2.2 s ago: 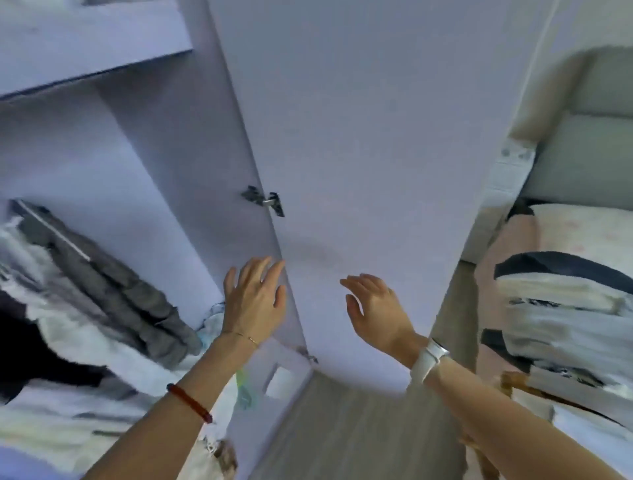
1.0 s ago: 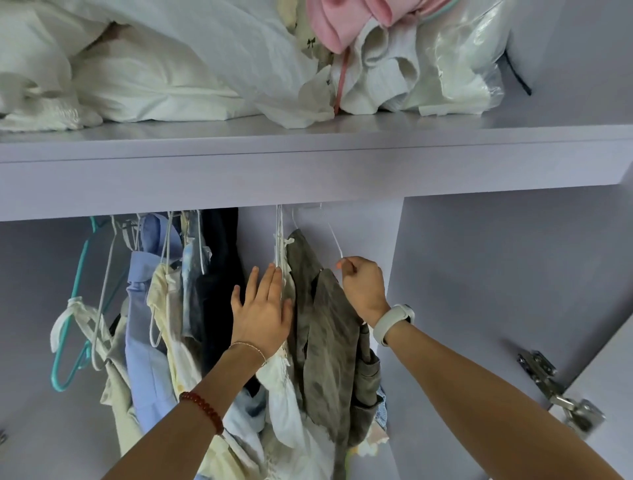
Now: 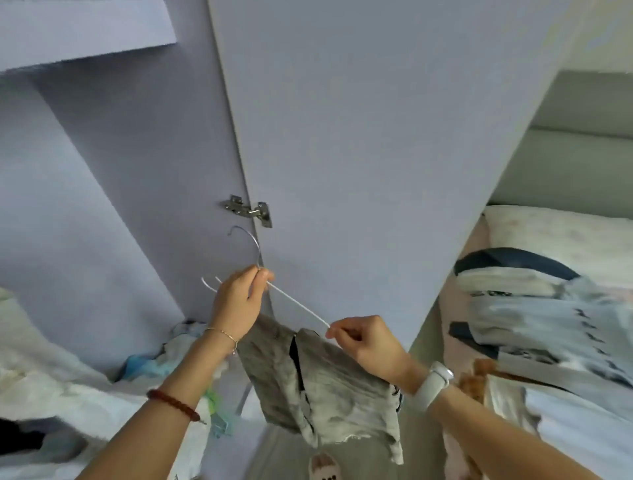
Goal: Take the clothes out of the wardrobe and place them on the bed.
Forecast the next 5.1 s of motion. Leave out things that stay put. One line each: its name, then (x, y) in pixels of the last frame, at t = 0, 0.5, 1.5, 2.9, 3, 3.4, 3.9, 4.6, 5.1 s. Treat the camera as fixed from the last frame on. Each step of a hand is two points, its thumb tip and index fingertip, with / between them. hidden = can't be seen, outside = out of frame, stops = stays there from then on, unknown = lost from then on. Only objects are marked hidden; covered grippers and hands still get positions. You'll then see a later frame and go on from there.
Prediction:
camouflage trousers on a hanger: (316, 386) outside outside outside outside outside outside hidden hidden
left hand: (267, 270)/(273, 279) (592, 354)/(560, 370) outside outside outside outside outside (423, 313)/(411, 295) (91, 331)/(84, 314)
right hand: (335, 327)/(327, 338) outside outside unknown

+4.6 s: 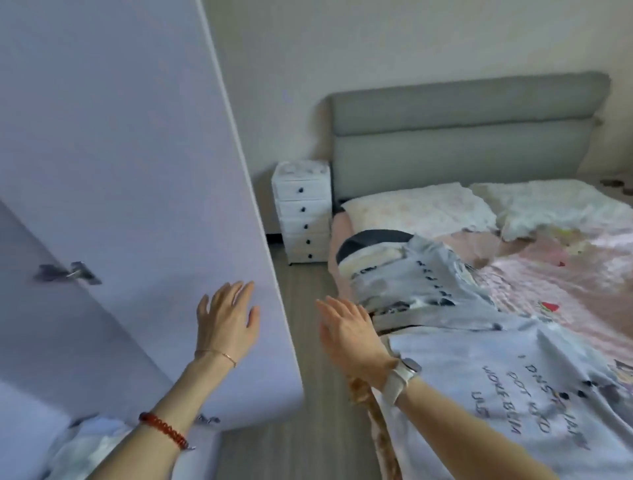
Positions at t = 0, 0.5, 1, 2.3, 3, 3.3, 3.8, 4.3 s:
white strappy dress on a hanger: hidden outside outside outside (169, 420) (301, 395) (425, 337) (417, 262)
left hand: (251, 307)/(247, 297) outside outside outside (102, 262)/(111, 263) (230, 229)/(235, 234) (387, 234)/(354, 202) (390, 232)/(389, 238)
right hand: (319, 320)/(314, 295) (4, 371)/(0, 357) outside outside (269, 273)/(269, 277) (393, 237)/(387, 242) (556, 226)/(544, 231) (548, 132)/(532, 141)

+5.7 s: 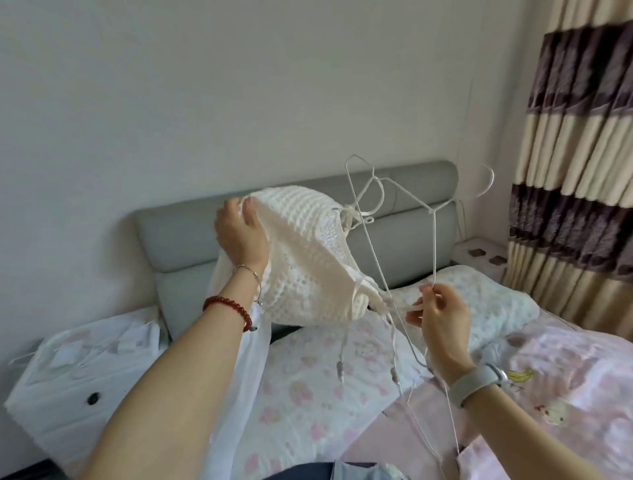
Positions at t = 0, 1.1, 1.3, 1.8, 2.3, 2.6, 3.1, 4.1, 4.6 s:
white strappy dress on a hanger: (287, 272) (280, 391) (278, 388) (263, 411) stops
left hand: (245, 198)/(242, 205) (292, 424)/(283, 393) (292, 424)/(282, 394) (278, 454)/(274, 414) outside unknown
right hand: (430, 287)/(419, 289) (353, 391)/(345, 398) (346, 379)/(353, 384) (369, 433)/(373, 402) outside unknown

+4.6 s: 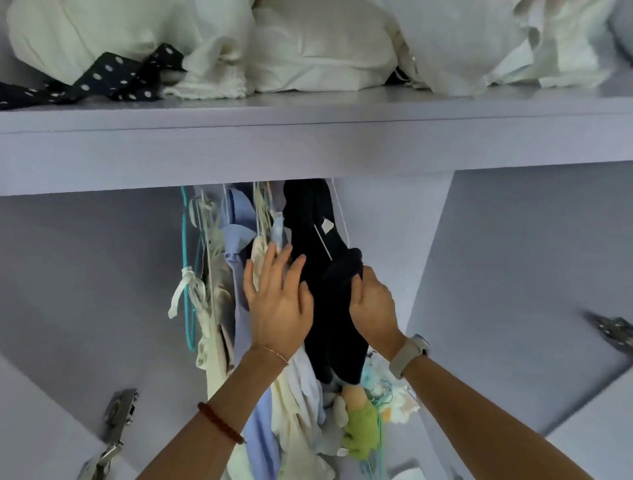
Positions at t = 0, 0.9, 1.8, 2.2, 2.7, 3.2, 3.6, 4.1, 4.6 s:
black collared top on a hanger: (328, 287) outside hidden hidden hidden hidden hidden hidden hidden
blue gingham dress on a hanger: (280, 233) (280, 233) (280, 233) (280, 233) (280, 233) (280, 233) (280, 233) (280, 233) (280, 269)
left hand: (299, 279)/(300, 257) outside unknown

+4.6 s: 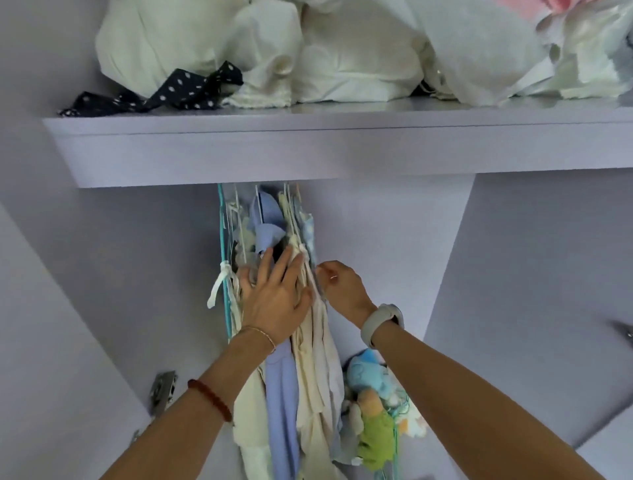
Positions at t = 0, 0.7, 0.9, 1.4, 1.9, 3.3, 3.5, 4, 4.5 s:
blue gingham dress on a hanger: (312, 267) (354, 283) (395, 328) outside hidden hidden hidden hidden hidden
left hand: (305, 288)/(297, 263) (321, 287)/(324, 268) (360, 290)/(359, 269) outside unknown
right hand: (317, 270)/(313, 281) (385, 239)/(378, 248) (436, 294)/(428, 302) outside unknown

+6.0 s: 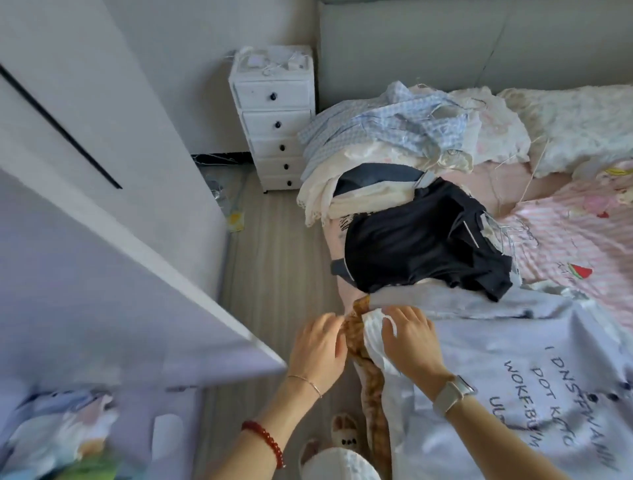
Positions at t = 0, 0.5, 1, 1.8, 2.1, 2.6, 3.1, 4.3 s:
left hand: (345, 333)/(346, 317) outside unknown
right hand: (389, 318)/(382, 313) (209, 441)/(206, 436) outside unknown

